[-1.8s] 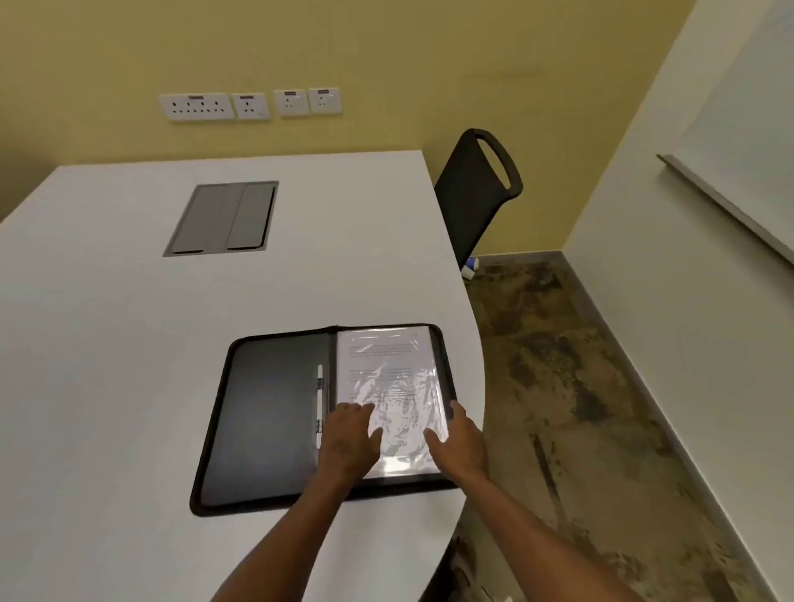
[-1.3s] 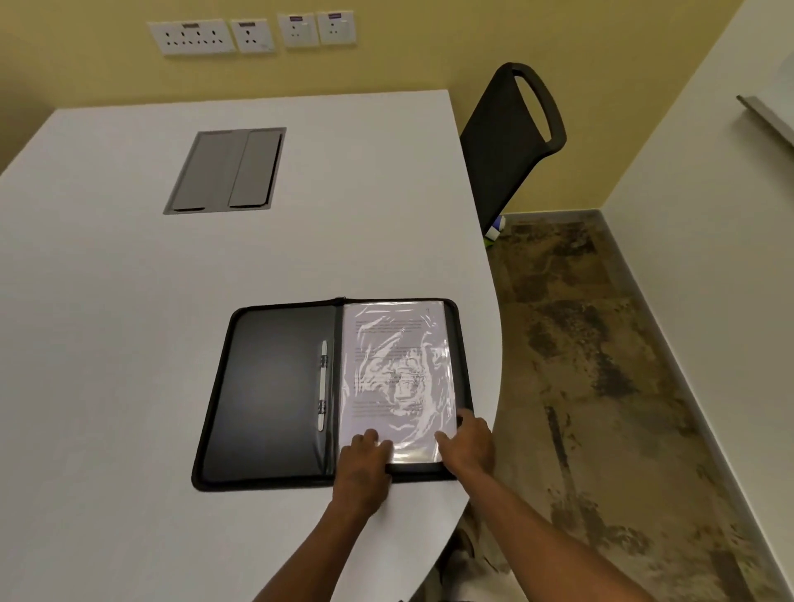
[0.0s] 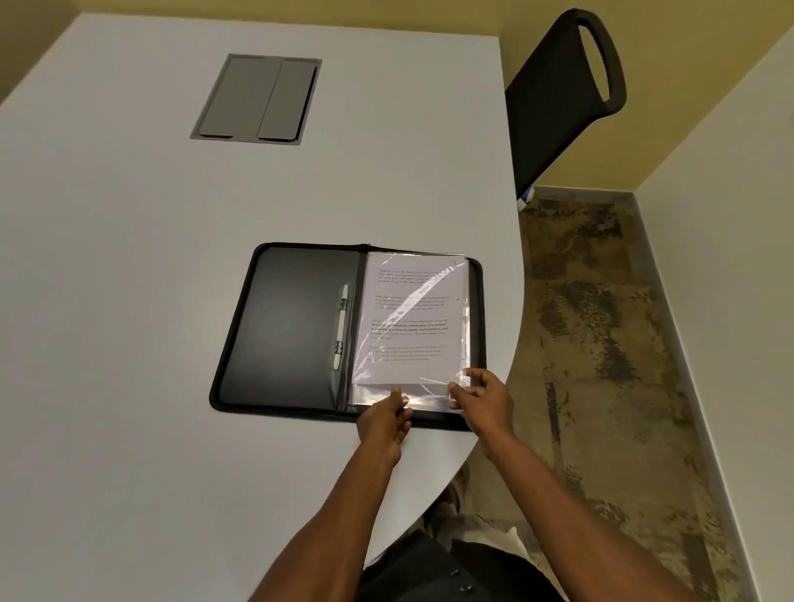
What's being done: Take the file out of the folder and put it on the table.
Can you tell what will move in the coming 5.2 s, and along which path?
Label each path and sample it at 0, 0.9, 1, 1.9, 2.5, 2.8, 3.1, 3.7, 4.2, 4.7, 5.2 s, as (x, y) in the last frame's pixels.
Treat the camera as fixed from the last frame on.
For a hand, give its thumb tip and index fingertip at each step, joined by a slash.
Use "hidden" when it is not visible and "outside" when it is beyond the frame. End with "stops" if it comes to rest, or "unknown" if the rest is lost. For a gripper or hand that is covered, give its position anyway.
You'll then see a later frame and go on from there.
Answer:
printed paper sheet: (411, 323) (410, 319) (408, 323) (406, 315) (405, 314) (407, 317) (408, 322) (403, 370) (402, 440) (312, 451) (154, 456)
left hand: (401, 391)/(405, 401) (398, 391)/(394, 396) (399, 395)/(402, 395) (401, 368)/(413, 386) (418, 369)/(421, 386) (425, 375)/(427, 384) (432, 380)/(421, 380) (419, 447)/(402, 432) (307, 449)/(337, 459) (244, 454)/(244, 420) (111, 500)/(101, 483)
right hand: (453, 385)/(464, 372) (448, 394)/(454, 393) (451, 392)/(455, 391) (451, 390)/(445, 392) (450, 395)/(444, 392) (450, 389)/(446, 388) (458, 372)/(457, 377) (451, 374)/(474, 365) (445, 483)/(449, 463) (363, 484)/(362, 454) (210, 458)/(206, 435)

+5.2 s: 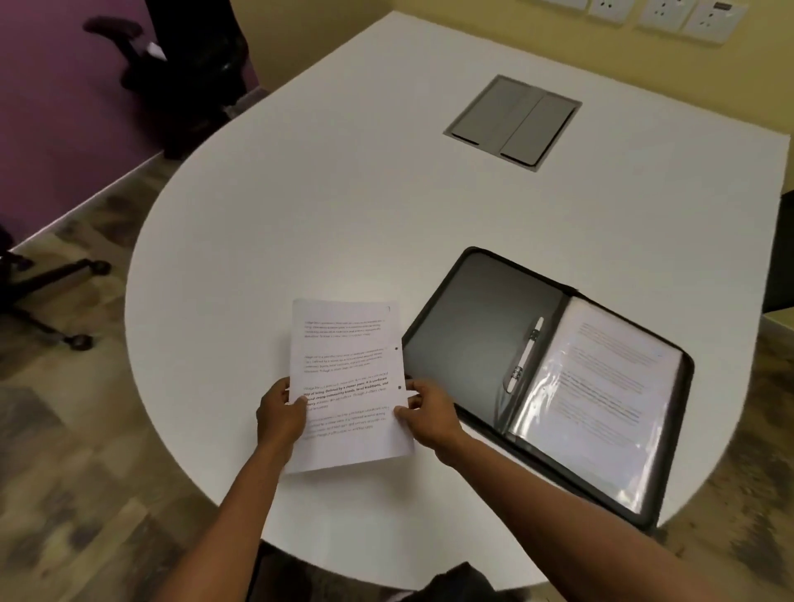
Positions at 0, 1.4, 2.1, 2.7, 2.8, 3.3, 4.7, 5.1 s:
printed paper sheet: (349, 382) (336, 370) stops
clear plastic sleeve: (602, 400) (602, 400) (616, 394) (621, 393) (620, 393) (604, 395) stops
left hand: (305, 398)/(300, 380) (491, 429)/(486, 396) (569, 467)/(573, 451) (595, 468)/(582, 465) (592, 478)/(593, 458) (561, 458)/(570, 450) (580, 449)/(571, 454) (579, 439)/(566, 446)
right hand: (399, 411)/(398, 390) (596, 467)/(637, 482) (655, 471)/(657, 480) (644, 430)/(641, 420) (642, 425)/(640, 415) (635, 493)/(643, 486) (579, 480)/(585, 470) (571, 496)/(587, 460)

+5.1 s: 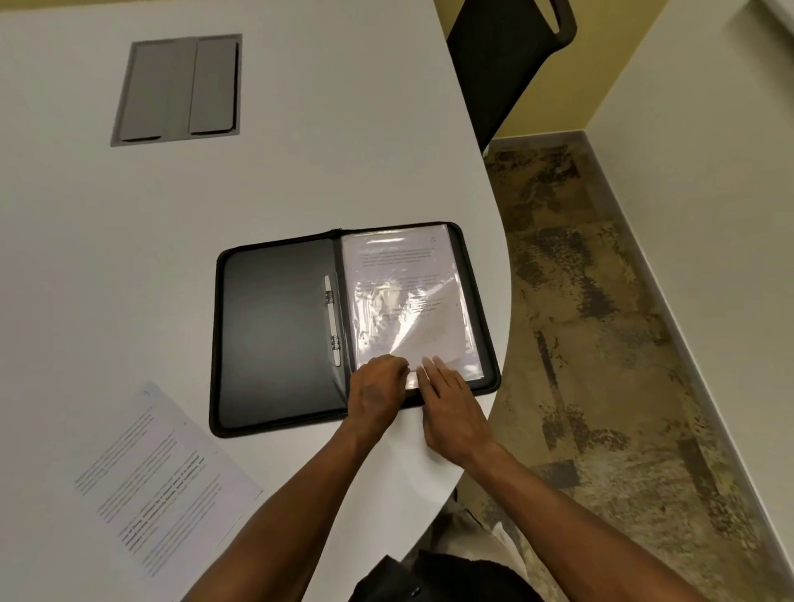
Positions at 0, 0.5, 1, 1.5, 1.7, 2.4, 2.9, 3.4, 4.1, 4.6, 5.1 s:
printed paper sheet: hidden hidden hidden (408, 317) (408, 317) (408, 317) (404, 317) (404, 322) (406, 429) (421, 495) (294, 535)
clear plastic sleeve: (407, 308) (404, 306) (391, 305) (285, 327) stops
left hand: (403, 366)/(401, 377) (419, 368)/(408, 360) (385, 366)/(387, 348) (309, 418)/(292, 395) (332, 418)/(318, 386) (372, 406)/(384, 400) (392, 406)/(383, 376) (380, 401)/(378, 399) (361, 447)/(356, 449) (370, 508)/(371, 474) (232, 565)/(227, 531)
right hand: (431, 411)/(425, 373) (429, 399)/(421, 352) (446, 422)/(427, 387) (437, 400)/(432, 375) (437, 415)/(430, 372) (433, 409)/(431, 379) (438, 397)/(410, 353) (434, 384)/(431, 370) (435, 532)/(424, 516) (470, 518)/(486, 505) (344, 532)/(343, 523)

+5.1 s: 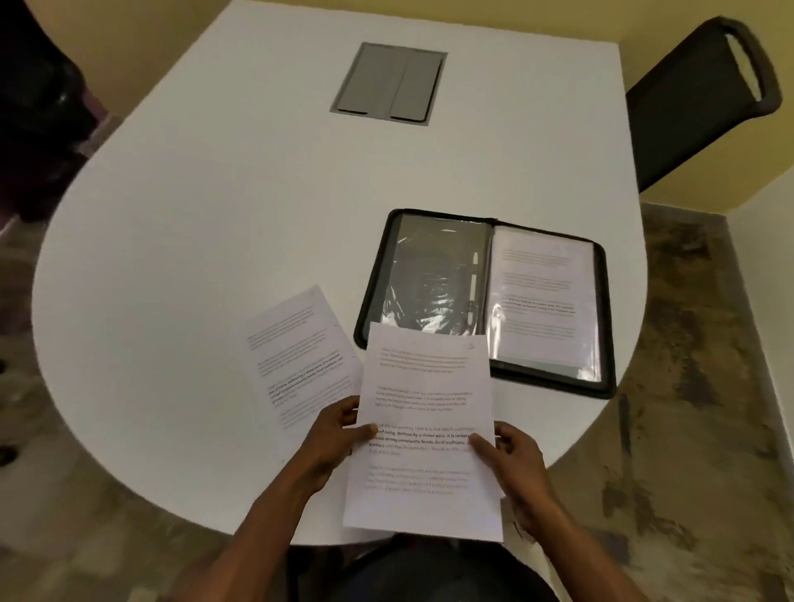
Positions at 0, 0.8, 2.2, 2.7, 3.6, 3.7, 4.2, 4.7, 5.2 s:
printed paper sheet: (424, 429) (328, 371) (296, 369) stops
clear plastic sleeve: (543, 300) (543, 300) (543, 300) (545, 300) (434, 282) stops
left hand: (378, 427)/(377, 402) (292, 414)/(269, 391) (442, 373)/(440, 348) (535, 346)/(525, 326) (455, 307)/(438, 272) (494, 326)/(484, 298) (561, 348)/(560, 341) (559, 341)/(557, 334) (558, 329)/(556, 328)
right hand: (473, 439)/(472, 434) (367, 371)/(366, 352) (530, 372)/(556, 355) (532, 348)/(547, 332) (548, 362)/(566, 345) (549, 356)/(562, 342) (584, 338)/(602, 323) (590, 356)/(616, 334) (551, 375)/(548, 345)

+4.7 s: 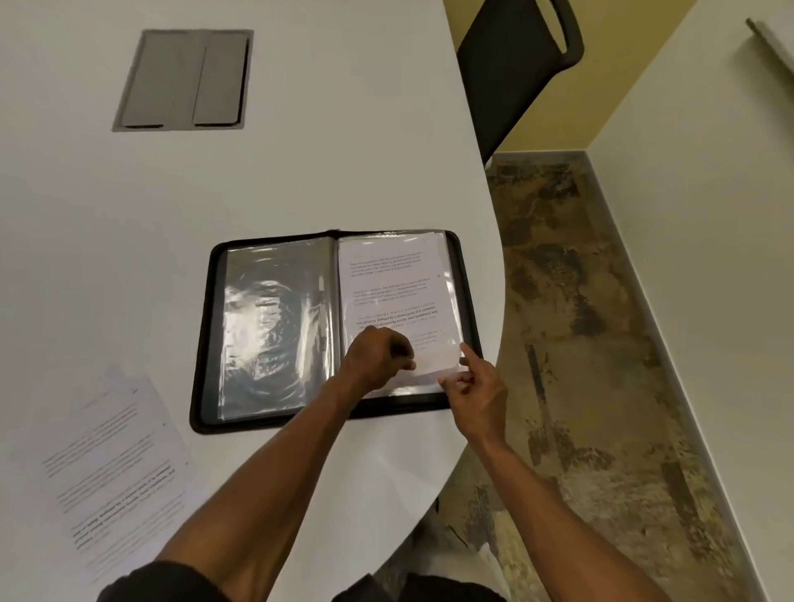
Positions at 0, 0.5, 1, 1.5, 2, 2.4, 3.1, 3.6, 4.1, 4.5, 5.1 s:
printed paper sheet: (397, 313) (399, 315) (396, 320) (395, 350) (391, 444) (367, 492) (254, 534) (124, 517) (122, 510) stops
left hand: (414, 367)/(410, 359) (408, 356)/(408, 353) (401, 363)/(402, 351) (388, 382)/(382, 371) (354, 452)/(333, 435) (372, 519)/(377, 482) (179, 537)/(199, 508) (64, 546)/(49, 533) (76, 543)/(28, 537) (85, 547)/(37, 536) (118, 523)/(62, 501)
right hand: (446, 376)/(467, 345) (418, 402)/(407, 371) (428, 393)/(426, 380) (419, 434)/(416, 430) (399, 540)/(397, 535) (403, 534)/(424, 491) (288, 535)/(289, 505) (157, 489)/(159, 443) (153, 500)/(177, 455) (152, 519)/(178, 469) (198, 476)/(218, 434)

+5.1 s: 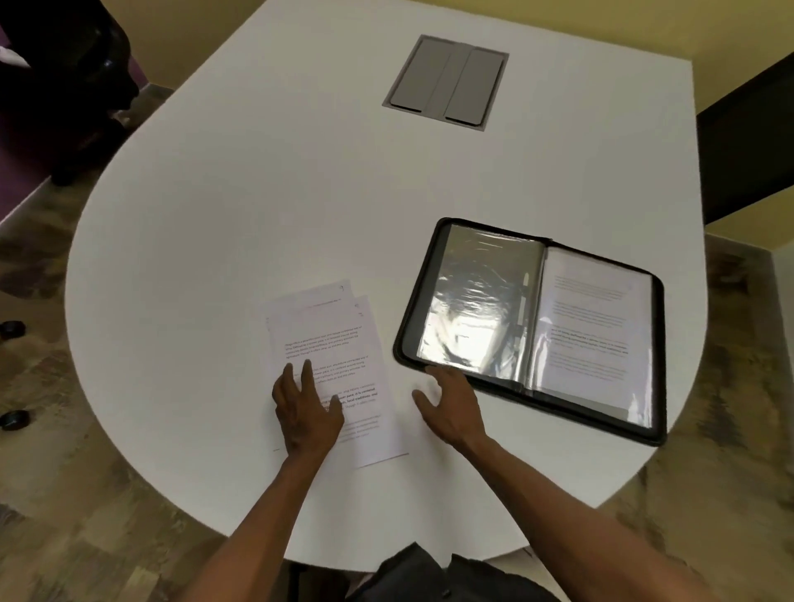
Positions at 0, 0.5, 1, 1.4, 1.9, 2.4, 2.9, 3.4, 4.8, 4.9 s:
printed paper sheet: hidden hidden hidden (609, 332) (609, 332) (609, 332) (603, 329) (600, 330) (597, 341) (593, 351)
clear plastic sleeve: (593, 333) (593, 333) (597, 334) (553, 296) (486, 298) (495, 301) stops
left hand: (335, 401)/(306, 366) (505, 399)/(499, 351) (586, 378)/(567, 343) (582, 333)/(553, 313) (478, 322)/(452, 292) (610, 404)/(603, 372) (607, 385)/(596, 379) (614, 378)/(603, 373) (601, 389)/(607, 376) (599, 391)/(606, 377)
right hand: (415, 392)/(429, 366) (597, 408)/(632, 393) (591, 395)/(605, 370) (546, 396)/(532, 377) (597, 405)/(625, 388) (637, 375)/(643, 368) (638, 379)/(693, 367) (644, 398)/(656, 414) (607, 412)/(603, 415) (611, 418)/(606, 426)

